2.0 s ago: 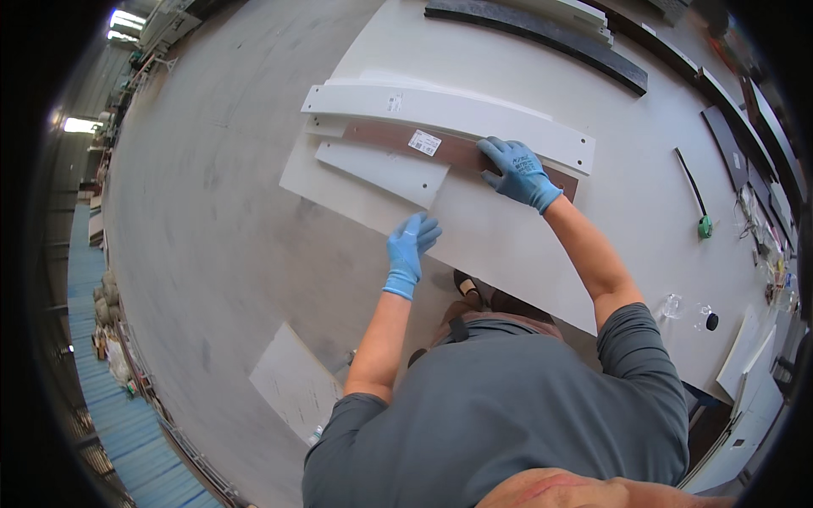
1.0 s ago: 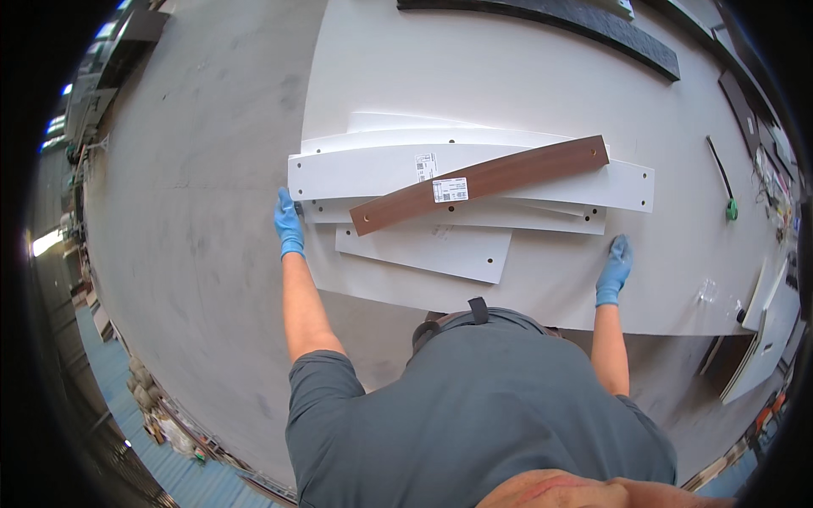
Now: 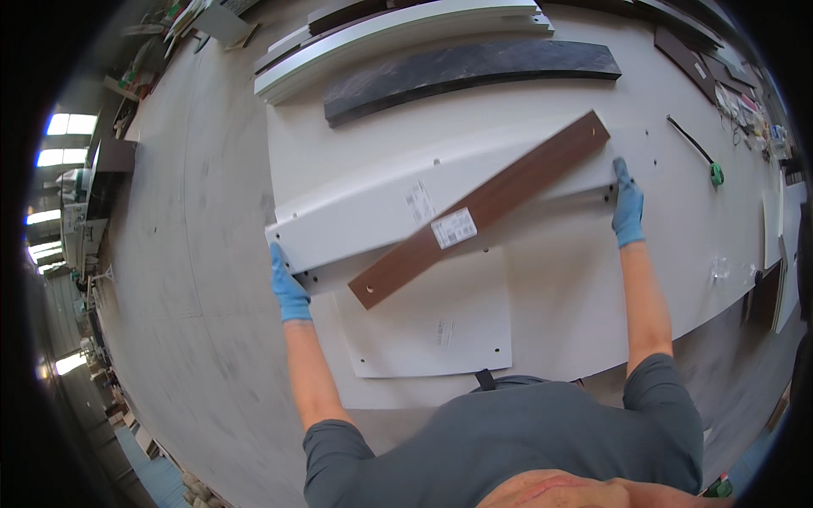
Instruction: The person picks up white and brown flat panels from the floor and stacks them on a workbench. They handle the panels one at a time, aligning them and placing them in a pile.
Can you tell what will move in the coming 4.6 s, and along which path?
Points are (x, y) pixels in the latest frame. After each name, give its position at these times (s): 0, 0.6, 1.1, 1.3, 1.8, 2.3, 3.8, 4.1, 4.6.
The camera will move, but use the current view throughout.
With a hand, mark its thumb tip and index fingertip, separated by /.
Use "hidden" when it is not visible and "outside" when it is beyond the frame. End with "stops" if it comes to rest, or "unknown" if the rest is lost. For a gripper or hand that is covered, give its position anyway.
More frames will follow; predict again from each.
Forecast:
brown wooden strip: (483, 208) (477, 55) (407, 99) stops
stack of narrow white panels: (451, 203) (448, 75) (368, 95) (532, 46) stops
small white rectangular panel: (429, 314) (429, 314) (429, 314) (429, 314) (422, 301) (377, 241) (421, 203) stops
left hand: (276, 247)/(285, 240) (297, 94)/(304, 99) (298, 91)/(287, 118) (234, 93)/(222, 112) (351, 323)/(328, 317) (336, 265)/(298, 263) (689, 367)/(701, 349) (735, 345)/(741, 331) (771, 291)/(772, 276)
right hand: (617, 162)/(611, 162) (591, 47)/(604, 60) (624, 61)/(635, 64) (590, 171)/(594, 151) (494, 336)/(506, 303) (442, 267)/(450, 231) (678, 383)/(682, 378) (696, 382)/(696, 378) (724, 361)/(720, 361)

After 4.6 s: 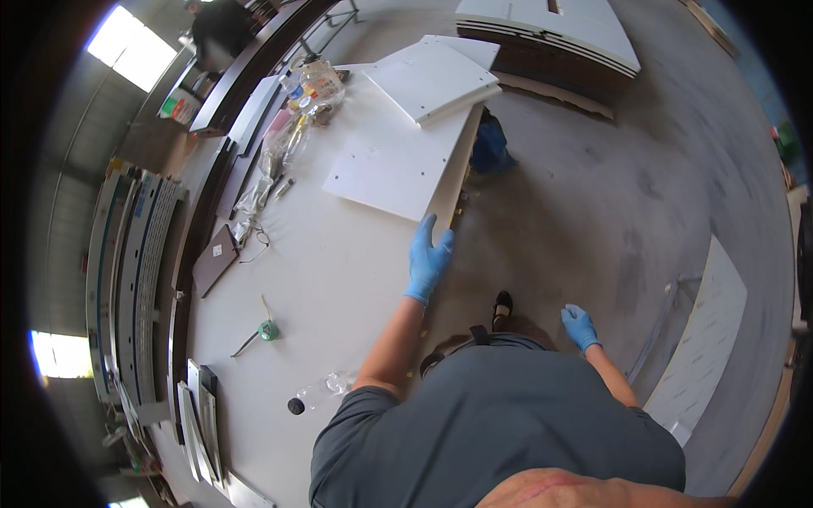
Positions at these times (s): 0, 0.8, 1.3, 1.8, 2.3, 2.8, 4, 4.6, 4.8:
stack of square white panels: (429, 80) (430, 75) (428, 79) (428, 79) (397, 94) (439, 380) outside outside outside
left hand: (448, 234)/(432, 217) (408, 101)/(390, 111) (399, 96)/(391, 118) (408, 100)/(405, 120) (413, 141)/(414, 158) (523, 413)/(513, 403) outside outside outside
right hand: (562, 312)/(567, 307) (500, 88)/(506, 97) (479, 83)/(485, 94) (486, 75)/(488, 84) (490, 80)/(493, 85) (480, 236)/(478, 233) outside/(343, 505) (266, 502)/(271, 492) (253, 496)/(256, 485)

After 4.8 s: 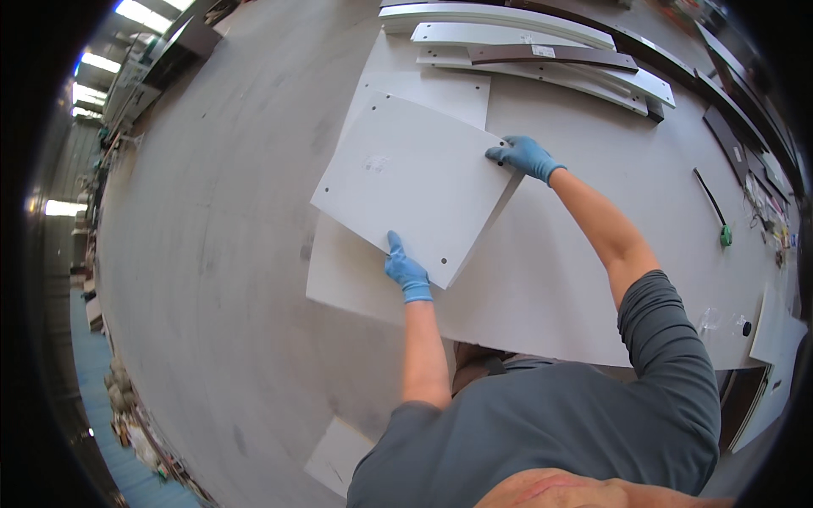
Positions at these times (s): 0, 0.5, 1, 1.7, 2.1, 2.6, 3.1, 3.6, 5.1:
stack of square white panels: (413, 184) (398, 139) (413, 132) (422, 128) (451, 122) stops
clear bottle with black cap: (723, 323) (723, 323) (723, 323) (723, 323) (723, 323) (723, 323) (732, 307) (757, 275) (775, 258)
large long white panel: (775, 349) (775, 349) (775, 349) (775, 349) (775, 349) (775, 349) (775, 349) (775, 349) (771, 327)
left hand: (391, 234)/(397, 237) (383, 182)/(399, 190) (410, 178)/(414, 185) (453, 183)/(445, 176) (633, 328)/(630, 297) (718, 346)/(728, 308) (734, 311)/(740, 289) (758, 277)/(758, 257) (747, 307)/(734, 311)
right hand: (488, 154)/(498, 155) (478, 96)/(491, 89) (512, 233)/(522, 218) (553, 336)/(558, 320) (611, 424)/(613, 416) (639, 434)/(634, 430) (641, 442)/(633, 444) (706, 422)/(701, 423) (776, 336)/(770, 343)

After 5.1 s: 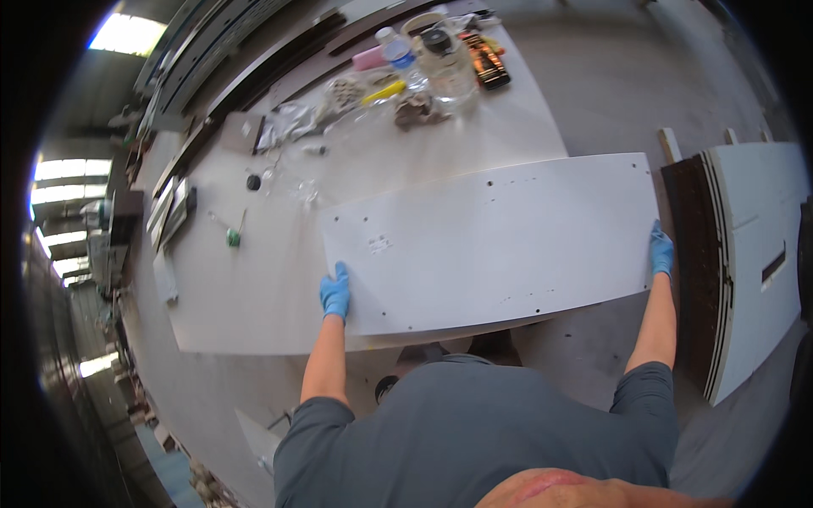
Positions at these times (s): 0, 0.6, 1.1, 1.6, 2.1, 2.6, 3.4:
large long white panel: (498, 244) (446, 286) (334, 314) (312, 318) (310, 312) (292, 321) (287, 342)
left hand: (340, 263)/(330, 276) (295, 289)/(309, 303) (244, 322)/(250, 329) (235, 325)/(237, 328) (233, 318)/(234, 321) (270, 288)/(264, 276) (374, 236)/(390, 259)
right hand: (655, 220)/(653, 236) (665, 265)/(656, 268) (472, 302)/(485, 304) (414, 302)/(435, 313) (411, 301)/(435, 312) (387, 316)/(403, 323) (383, 324)/(379, 299)

